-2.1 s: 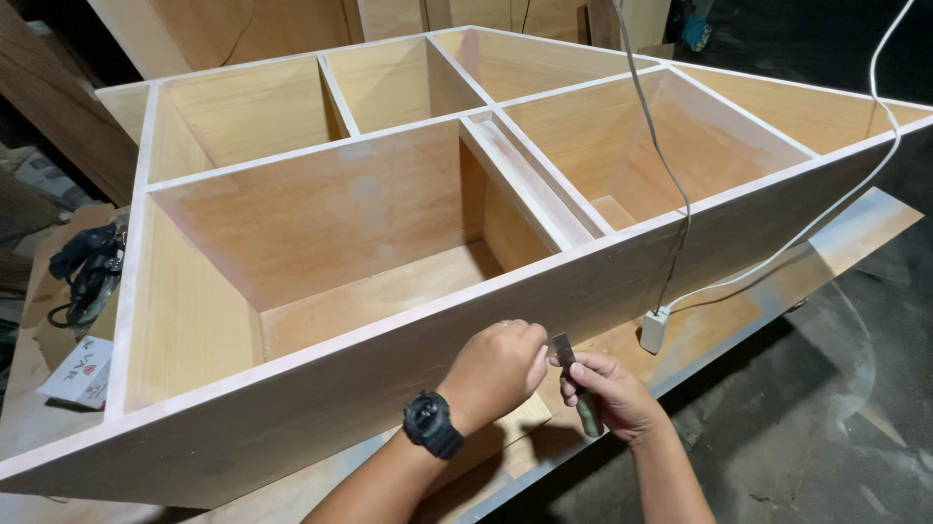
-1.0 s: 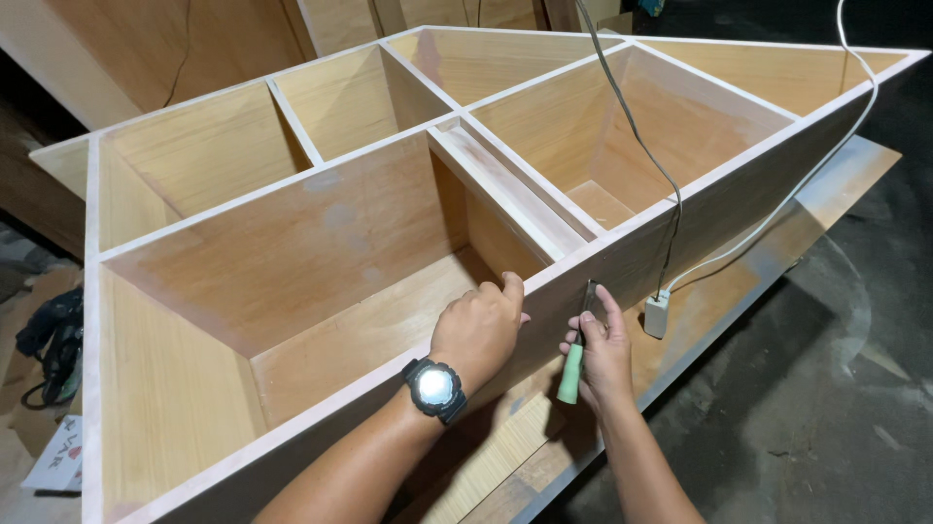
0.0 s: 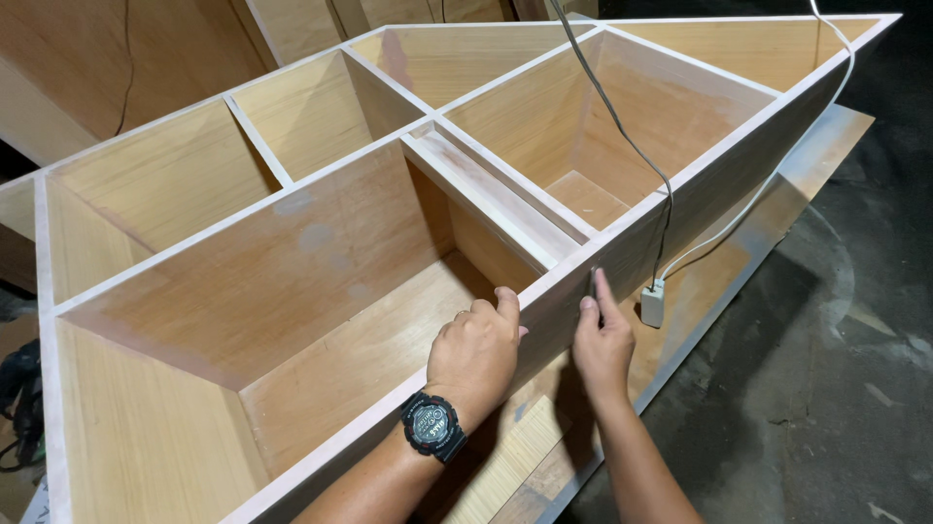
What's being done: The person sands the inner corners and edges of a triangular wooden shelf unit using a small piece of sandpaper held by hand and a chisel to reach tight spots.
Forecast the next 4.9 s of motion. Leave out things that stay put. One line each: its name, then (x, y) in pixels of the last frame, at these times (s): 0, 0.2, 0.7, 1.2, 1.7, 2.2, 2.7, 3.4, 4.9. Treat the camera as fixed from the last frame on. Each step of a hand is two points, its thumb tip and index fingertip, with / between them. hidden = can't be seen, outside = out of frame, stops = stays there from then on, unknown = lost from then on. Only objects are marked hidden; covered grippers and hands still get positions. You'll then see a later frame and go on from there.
chisel with green handle: (592, 291) (598, 284) (591, 286) (595, 279) (597, 276) (592, 282) (594, 279) (614, 258) (603, 270)
right hand: (590, 304)/(600, 270) (600, 303)/(604, 271) (590, 300)/(598, 264) (595, 295)/(603, 259) (592, 292)/(600, 256) (594, 291)/(601, 255) (593, 291)/(601, 256) (609, 275)/(617, 242) (598, 281)/(605, 249)

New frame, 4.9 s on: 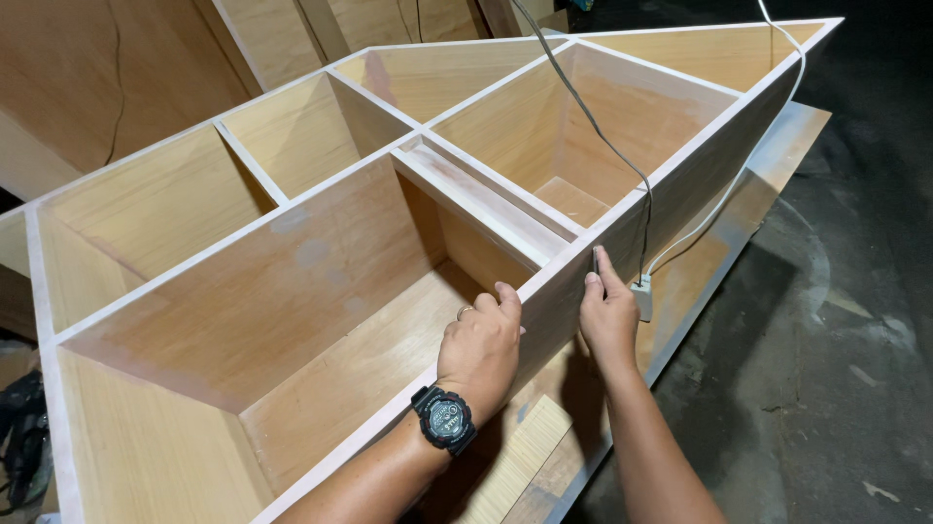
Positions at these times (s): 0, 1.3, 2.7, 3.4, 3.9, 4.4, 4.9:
chisel with green handle: (596, 268) (589, 278) (606, 281) (731, 314) (793, 288) (768, 225) (808, 140)
small piece of sandpaper: hidden hidden hidden (702, 295) (767, 270) (760, 193) hidden
left hand: (519, 332)/(500, 290) (521, 334)/(501, 291) (524, 330)/(508, 304) (710, 299)/(709, 309) (759, 261)/(757, 282) (774, 167)/(780, 187) (781, 121)/(779, 126)
right hand: (593, 279)/(597, 248) (587, 291)/(591, 257) (607, 293)/(608, 262) (727, 319)/(706, 288) (780, 290)/(763, 263) (762, 231)/(745, 232) (804, 131)/(769, 135)

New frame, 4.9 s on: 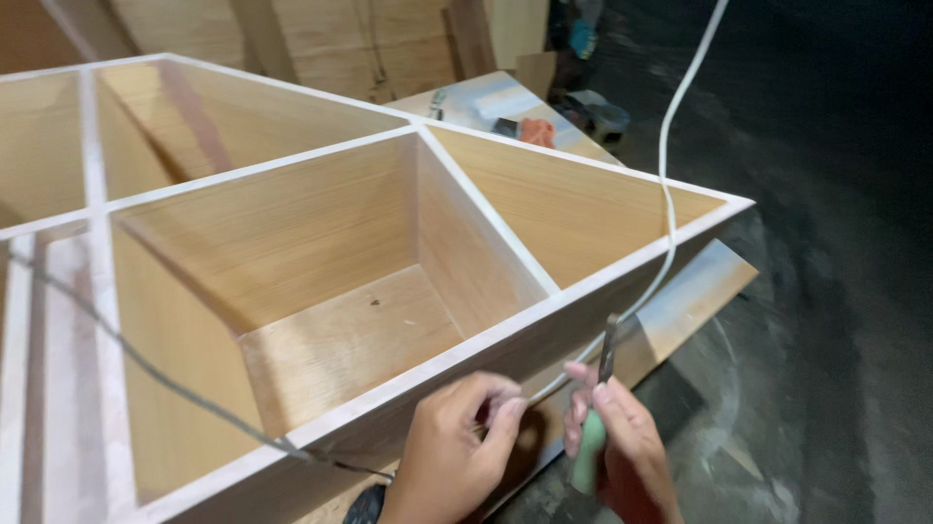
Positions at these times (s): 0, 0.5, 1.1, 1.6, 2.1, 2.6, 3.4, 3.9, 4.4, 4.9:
chisel with green handle: (599, 400) (427, 256) (400, 184) (416, 178) (424, 178) (431, 189) (449, 213) (462, 231) (468, 238) (474, 247)
left hand: (518, 399)/(516, 406) (441, 259)/(415, 221) (390, 197)/(390, 195) (402, 191)/(406, 186) (412, 190)/(416, 192) (424, 197)/(425, 200) (443, 223)/(445, 218) (456, 239)/(456, 236) (462, 246)/(462, 249) (471, 257)/(472, 258)
right hand: (594, 388)/(565, 365) (416, 218)/(405, 217) (534, 231)/(528, 222) (542, 224)/(531, 219) (559, 234)/(557, 229) (564, 225)/(559, 226) (574, 219)/(556, 228) (578, 219)/(556, 224) stops

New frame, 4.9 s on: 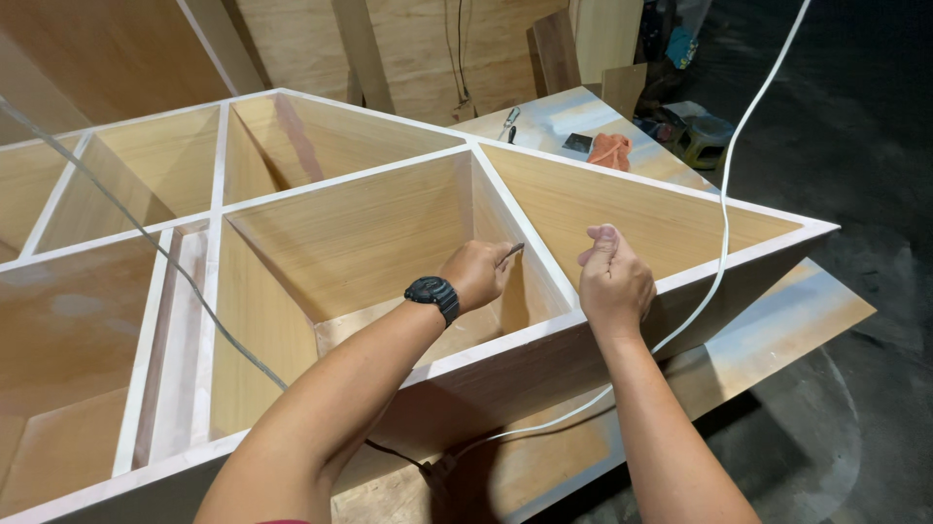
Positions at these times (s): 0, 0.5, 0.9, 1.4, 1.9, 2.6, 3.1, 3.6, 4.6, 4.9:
chisel with green handle: (510, 253) (520, 270) (540, 305) (476, 218) (507, 235) (467, 267) (496, 244) (509, 252) (467, 205) (465, 215)
left hand: (506, 263)/(508, 264) (517, 277)/(514, 283) (520, 315)/(528, 312) (487, 228)/(484, 238) (534, 259)/(522, 249) (490, 204)/(499, 206) (495, 165)/(495, 172) (516, 196)/(529, 210) (474, 201)/(478, 205) (479, 212)/(479, 219)
right hand: (611, 231)/(588, 233) (611, 229)/(588, 233) (611, 233)/(589, 235) (604, 238)/(584, 241) (603, 237)/(581, 245) (590, 237)/(579, 246) (497, 249)/(502, 242) (509, 257)/(512, 255) (555, 242)/(560, 248) (555, 236)/(560, 245)

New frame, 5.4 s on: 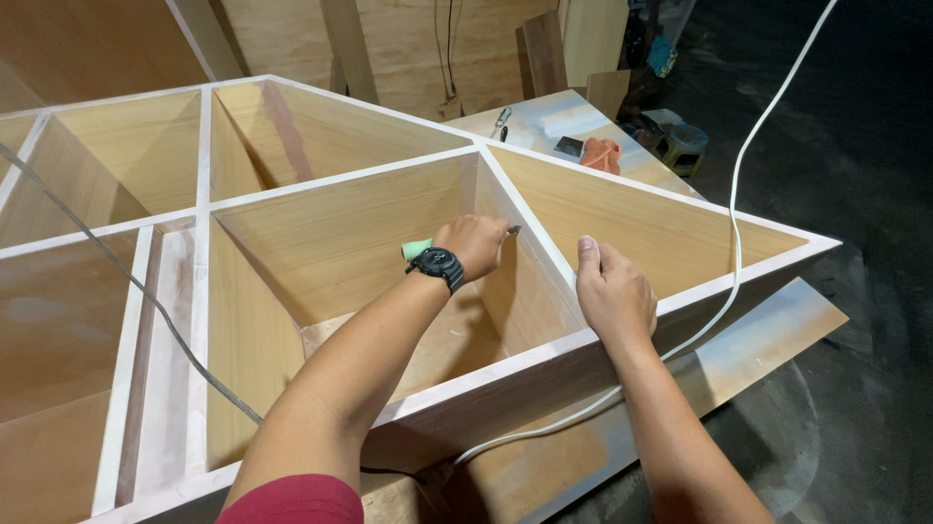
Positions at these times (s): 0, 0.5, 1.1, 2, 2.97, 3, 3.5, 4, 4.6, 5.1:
chisel with green handle: (478, 237) (486, 256) (491, 275) (505, 293) (512, 299) (505, 295) (520, 275) (536, 266) (621, 237) (614, 247)
left hand: (502, 234)/(495, 240) (509, 256)/(504, 260) (518, 273)/(515, 276) (530, 299)/(528, 299) (546, 315)/(551, 304) (542, 305)/(548, 296) (539, 228)/(541, 221) (534, 194)/(534, 190) (513, 257)/(501, 263) (548, 301)/(544, 301)
right hand: (586, 241)/(580, 260) (593, 238)/(581, 255) (599, 239)/(583, 253) (600, 238)/(580, 252) (610, 242)/(586, 250) (609, 242)/(586, 249) (552, 264)/(554, 249) (533, 274)/(539, 249) (616, 231)/(608, 231) (611, 240)/(603, 240)

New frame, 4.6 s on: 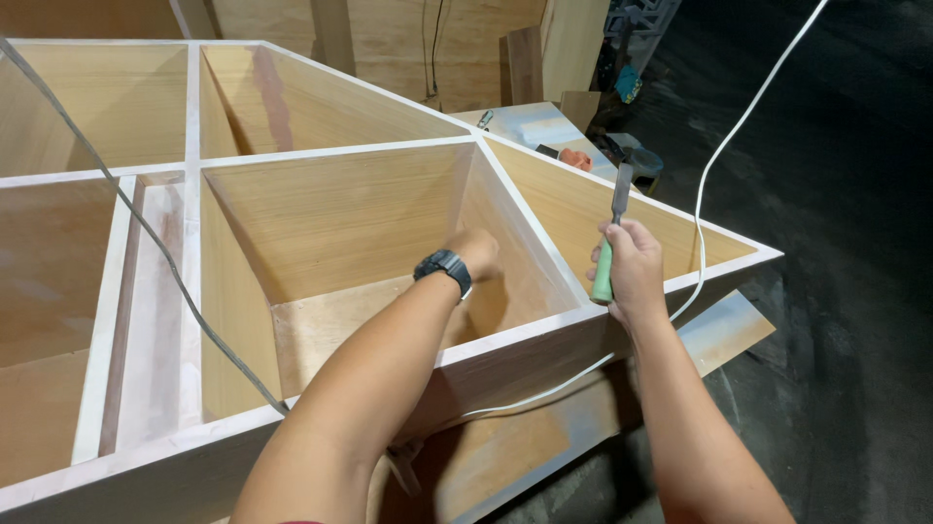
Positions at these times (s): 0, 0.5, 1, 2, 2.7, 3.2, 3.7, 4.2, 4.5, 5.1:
chisel with green handle: (612, 233) (603, 242) (602, 243) (594, 246) (594, 248) (596, 247) (575, 250) (547, 253) (558, 247) (482, 257)
left hand: (501, 248)/(488, 254) (536, 290)/(531, 290) (541, 284)/(532, 285) (527, 317)/(552, 322) (517, 287)/(527, 278) (508, 317)/(538, 299) (515, 296)/(519, 239) (504, 245)/(507, 260) (492, 213)/(498, 234) (483, 256)/(487, 254)
right hand: (608, 227)/(600, 227) (602, 235)/(594, 235) (599, 234)/(591, 235) (587, 238)/(580, 240) (592, 239)/(583, 241) (593, 238)/(584, 239) (572, 256)/(574, 231) (557, 280)/(558, 249) (574, 256)/(572, 230) (458, 293)/(461, 287)

